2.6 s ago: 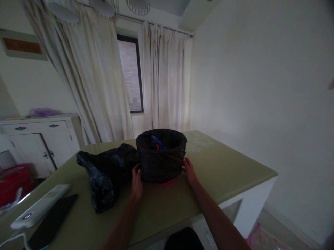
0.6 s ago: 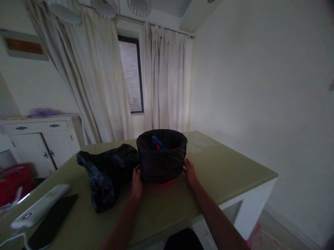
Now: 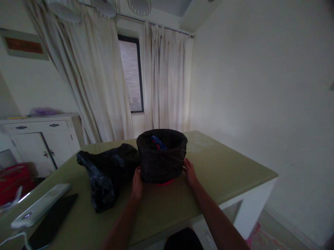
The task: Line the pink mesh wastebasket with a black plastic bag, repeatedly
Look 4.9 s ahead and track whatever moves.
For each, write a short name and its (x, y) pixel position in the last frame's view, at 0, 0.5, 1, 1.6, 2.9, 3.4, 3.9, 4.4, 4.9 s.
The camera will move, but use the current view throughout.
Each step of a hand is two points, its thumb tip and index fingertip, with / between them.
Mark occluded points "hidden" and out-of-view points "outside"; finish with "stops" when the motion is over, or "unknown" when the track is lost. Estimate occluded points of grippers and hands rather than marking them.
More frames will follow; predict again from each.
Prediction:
left hand: (139, 168)/(143, 166) (139, 168)/(141, 165) (139, 168)/(141, 165) (139, 169)/(143, 167) (139, 168)/(142, 165) (139, 168)/(144, 166) (146, 170)/(146, 167) (146, 171)/(145, 167) (145, 174)/(144, 166)
right hand: (183, 159)/(180, 161) (184, 159)/(181, 161) (184, 159)/(181, 161) (184, 159)/(180, 161) (184, 159)/(181, 161) (184, 159)/(180, 161) (181, 161)/(180, 164) (180, 162)/(180, 164) (181, 166)/(179, 161)

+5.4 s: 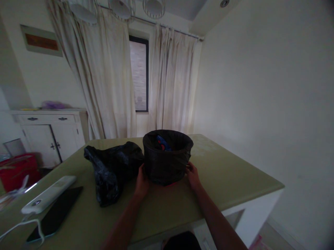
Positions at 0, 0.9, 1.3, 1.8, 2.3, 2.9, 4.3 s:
black plastic bag with trash: (167, 158) (165, 155) (169, 150) (169, 145) (172, 146) (172, 139) (179, 133)
right hand: (184, 169)/(183, 163) (186, 162)/(183, 160) (188, 164)/(188, 157) (189, 160)/(188, 156) (203, 139)/(201, 139) (175, 101)/(167, 102) (173, 150)/(161, 137)

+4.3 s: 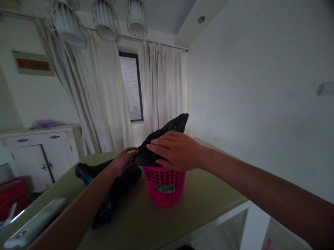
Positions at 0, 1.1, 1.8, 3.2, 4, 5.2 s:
black plastic bag with trash: (163, 142) (162, 150) (167, 152) (161, 154) (163, 154) (160, 156)
right hand: (158, 159)/(146, 148) (158, 144)/(156, 146) (196, 146)/(199, 148) (158, 145)/(153, 140) (159, 136)/(160, 138) (156, 149)/(156, 145)

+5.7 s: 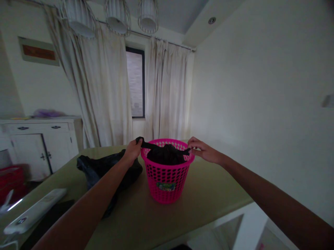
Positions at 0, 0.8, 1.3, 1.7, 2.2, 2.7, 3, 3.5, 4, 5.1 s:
black plastic bag with trash: (166, 155) (177, 126) (217, 149) (216, 157) (211, 183) stops
empty black plastic bag: (104, 172) (104, 172) (108, 172) (111, 158) (102, 133) (169, 123) (161, 136) (131, 115) (167, 125) (178, 147)
left hand: (142, 138)/(142, 144) (165, 169)/(167, 163) (113, 198)/(117, 193) (110, 150)/(115, 139) (162, 103)/(167, 97) (163, 129)/(162, 115) (156, 134)/(159, 120) (110, 78)/(114, 88) (142, 109)/(146, 106) (154, 158)/(158, 157)
right hand: (189, 149)/(188, 152) (191, 112)/(193, 112) (211, 130)/(214, 128) unknown

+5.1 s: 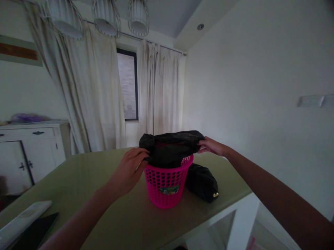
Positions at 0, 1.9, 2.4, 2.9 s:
empty black plastic bag: (170, 149) (156, 175) (150, 171) (150, 168)
pink mesh wastebasket: (166, 183) (156, 210) (151, 201) (151, 199)
left hand: (146, 161)/(151, 160) (129, 166)/(128, 166) (127, 177)/(130, 175) (131, 180)/(132, 178)

